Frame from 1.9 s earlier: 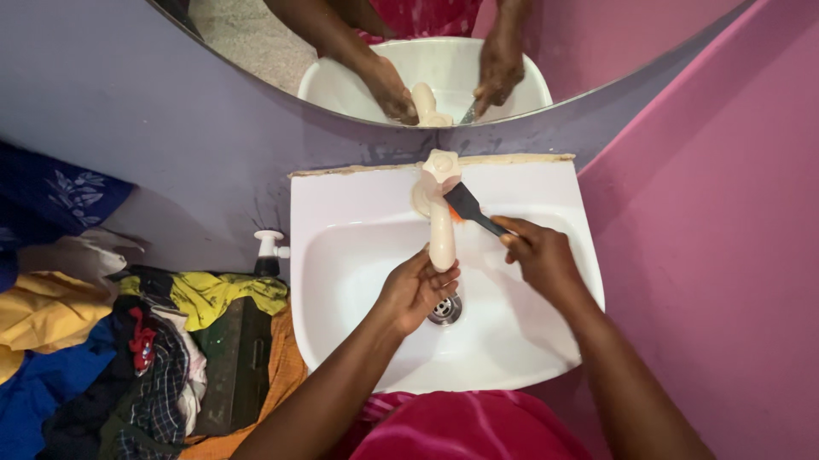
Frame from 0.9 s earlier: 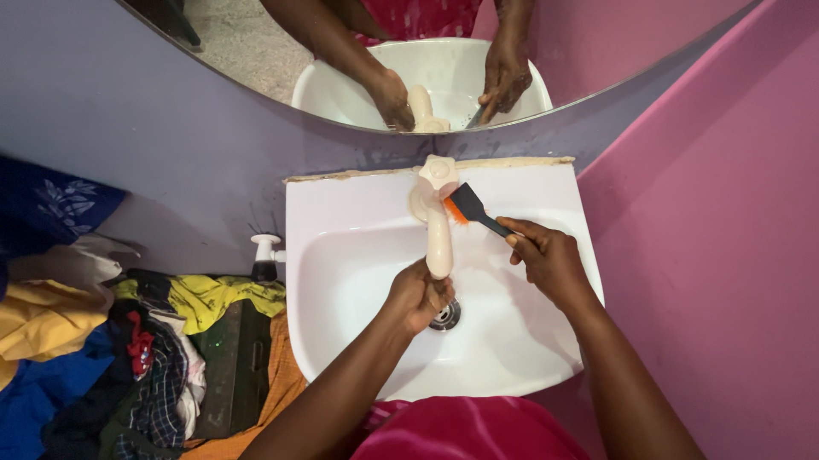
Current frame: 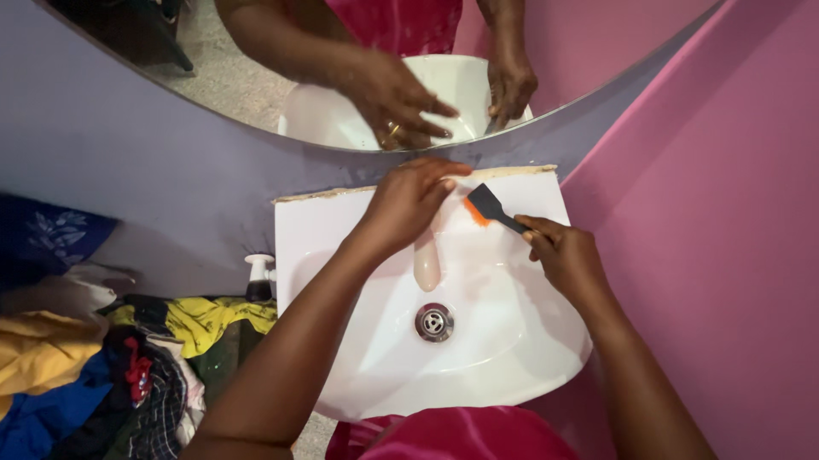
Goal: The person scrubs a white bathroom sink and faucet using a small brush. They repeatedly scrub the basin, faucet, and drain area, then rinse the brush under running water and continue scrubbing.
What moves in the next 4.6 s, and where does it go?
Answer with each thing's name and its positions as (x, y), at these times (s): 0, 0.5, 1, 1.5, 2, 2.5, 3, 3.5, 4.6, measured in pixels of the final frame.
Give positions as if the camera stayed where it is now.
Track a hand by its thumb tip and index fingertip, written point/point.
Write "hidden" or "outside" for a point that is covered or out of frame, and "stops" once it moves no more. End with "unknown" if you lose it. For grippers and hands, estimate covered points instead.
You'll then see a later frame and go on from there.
small black brush with orange bristles: (504, 218) (469, 225) (463, 236) (515, 226) (469, 221) (462, 214) (572, 275) (531, 287) (397, 356)
left hand: (454, 182)/(467, 170) (439, 195)/(446, 173) (431, 181)/(445, 162) (372, 204)/(385, 190) (419, 205)/(416, 166) (446, 203)/(444, 167) (445, 205)/(445, 167) (439, 208)/(441, 168) (439, 211)/(442, 172)
right hand: (523, 233)/(518, 215) (485, 237)/(480, 220) (493, 255)/(481, 233) (538, 242)/(532, 225) (492, 239)/(484, 224) (478, 225)/(469, 206) (590, 301)/(586, 276) (548, 300)/(538, 287) (424, 366)/(409, 348)

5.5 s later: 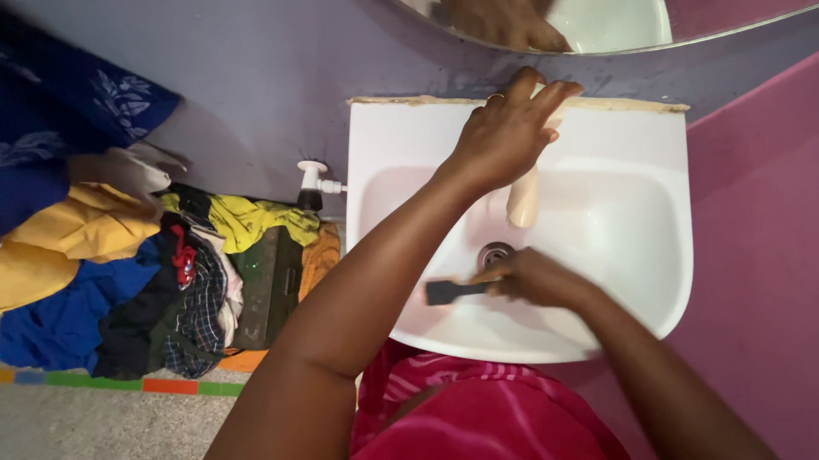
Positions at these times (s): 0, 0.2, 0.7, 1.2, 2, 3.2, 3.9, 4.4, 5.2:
small black brush with orange bristles: (467, 289) (498, 221) (481, 265) (479, 222) (446, 271) (476, 227) (457, 287) (449, 255) (493, 251)
right hand: (495, 291)/(473, 283) (522, 241)/(514, 233) (525, 263)/(495, 256) (497, 243)/(480, 243) (480, 263)/(458, 257) (517, 236)/(502, 237) (489, 279)/(471, 279) (485, 257)/(460, 249) (529, 256)/(503, 244)

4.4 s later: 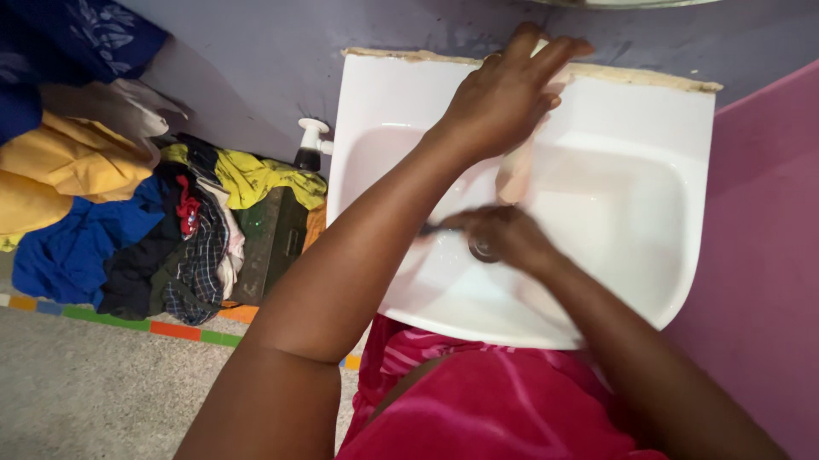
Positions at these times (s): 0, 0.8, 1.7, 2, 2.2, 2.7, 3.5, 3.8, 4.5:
small black brush with orange bristles: (435, 229) (483, 228) (660, 271) (564, 309) (644, 257) (472, 205) (582, 298) (678, 252) (565, 306)
left hand: (553, 99)/(584, 43) (555, 98)/(586, 42) (557, 100)/(585, 44) (556, 98)/(582, 42) (558, 97)/(587, 41) (554, 102)/(582, 39) (509, 176)/(515, 185) (592, 224)/(591, 247) (521, 189)/(534, 193)
right hand: (472, 233)/(447, 223) (520, 237)/(494, 222) (679, 292)/(675, 282) (599, 320)/(584, 302) (659, 284)/(649, 264) (502, 229)/(490, 209) (622, 303)/(605, 285) (710, 275)/(700, 254) (597, 322)/(570, 299)

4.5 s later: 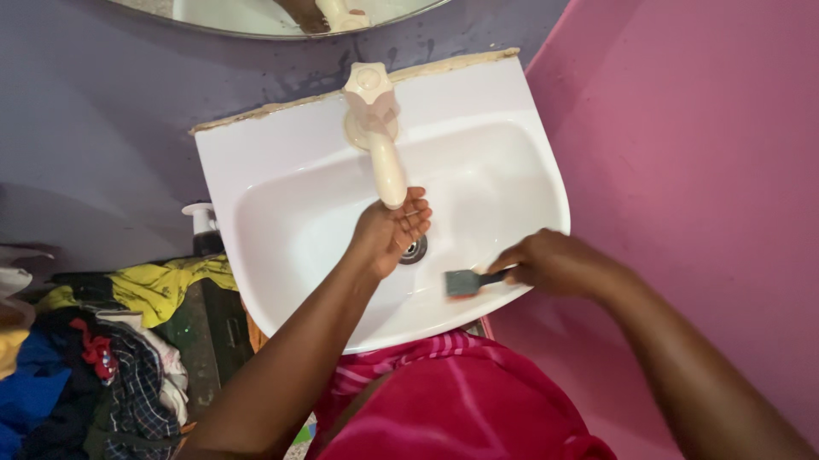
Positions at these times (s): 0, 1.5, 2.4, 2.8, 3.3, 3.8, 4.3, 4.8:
small black brush with orange bristles: (486, 279) (439, 294) (420, 235) (396, 249) (381, 230) (438, 243) (448, 220) (355, 270)
left hand: (408, 197)/(422, 194) (387, 227)/(401, 223) (391, 204)/(397, 216) (376, 197)/(389, 196) (328, 186)/(343, 181) (337, 183)/(356, 178) (401, 203)/(409, 215) (283, 124)/(309, 136)
right hand: (516, 279)/(488, 270) (465, 292)/(449, 284) (434, 250)/(419, 237) (424, 259)/(409, 244) (401, 240)/(387, 229) (463, 237)/(448, 234) (463, 223)/(457, 219) (374, 271)/(357, 256)

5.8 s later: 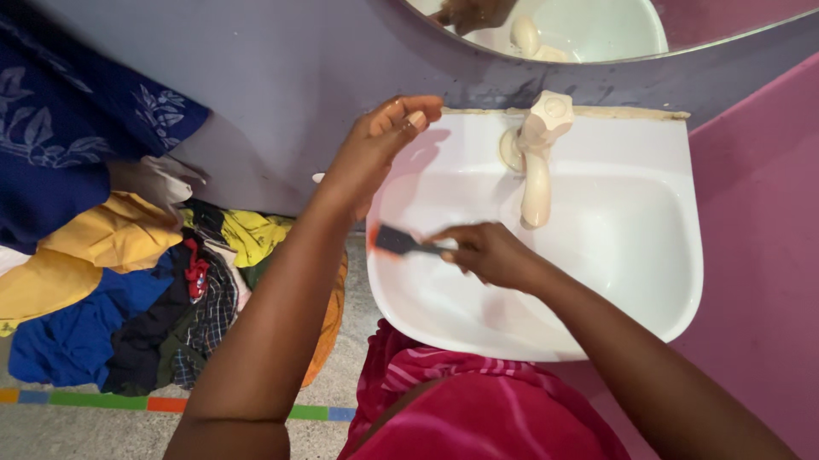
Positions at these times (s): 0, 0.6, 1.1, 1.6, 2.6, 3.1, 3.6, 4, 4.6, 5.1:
small black brush with orange bristles: (422, 248) (484, 318) (563, 240) (547, 261) (543, 273) (563, 266) (621, 237) (670, 158) (576, 203) (486, 259)
left hand: (423, 120)/(436, 108) (460, 157)/(473, 155) (514, 200)/(532, 203) (520, 207)/(528, 214) (531, 197)/(540, 204) (548, 226)/(546, 250) (709, 136)/(712, 121) (607, 117)/(619, 102) (534, 151)/(541, 116) (502, 263)/(514, 263)
right hand: (451, 255)/(434, 238) (516, 316)/(487, 311) (584, 258)/(574, 239) (565, 275)/(553, 263) (561, 271)/(550, 284) (590, 269)/(575, 282) (645, 255)/(635, 243) (685, 175)/(675, 154) (593, 218)/(582, 203) (509, 268)/(498, 261)

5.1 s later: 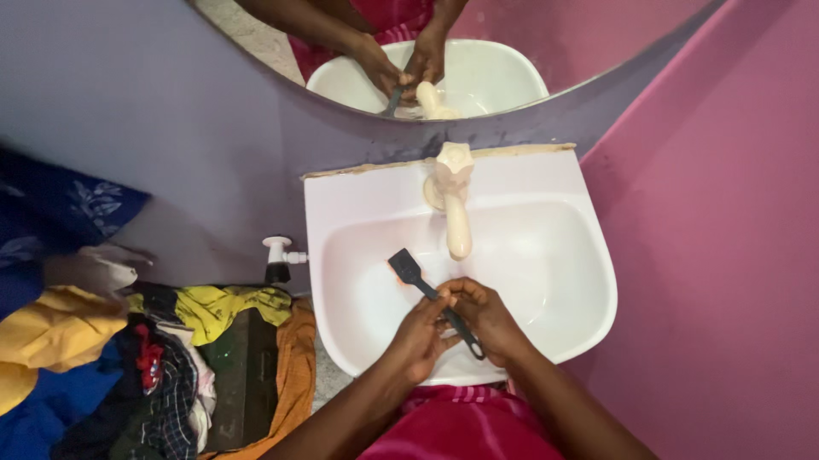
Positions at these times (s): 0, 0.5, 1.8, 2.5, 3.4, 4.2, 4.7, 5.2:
small black brush with orange bristles: (430, 293) (410, 273) (422, 169) (403, 180) (425, 167) (348, 203) (401, 194) (387, 189)
left hand: (444, 293)/(457, 291) (416, 295)/(424, 292) (409, 184)/(420, 163) (389, 196)/(400, 173) (419, 174)/(428, 160) (340, 220)/(341, 195) (391, 215)/(394, 189) (379, 208)/(384, 179)
right hand: (451, 297)/(441, 292) (452, 227)/(444, 234) (503, 198)/(487, 197) (455, 244)/(448, 254) (512, 142)/(492, 139) (453, 243)/(451, 250) (433, 160)/(423, 166) (470, 222)/(459, 227)

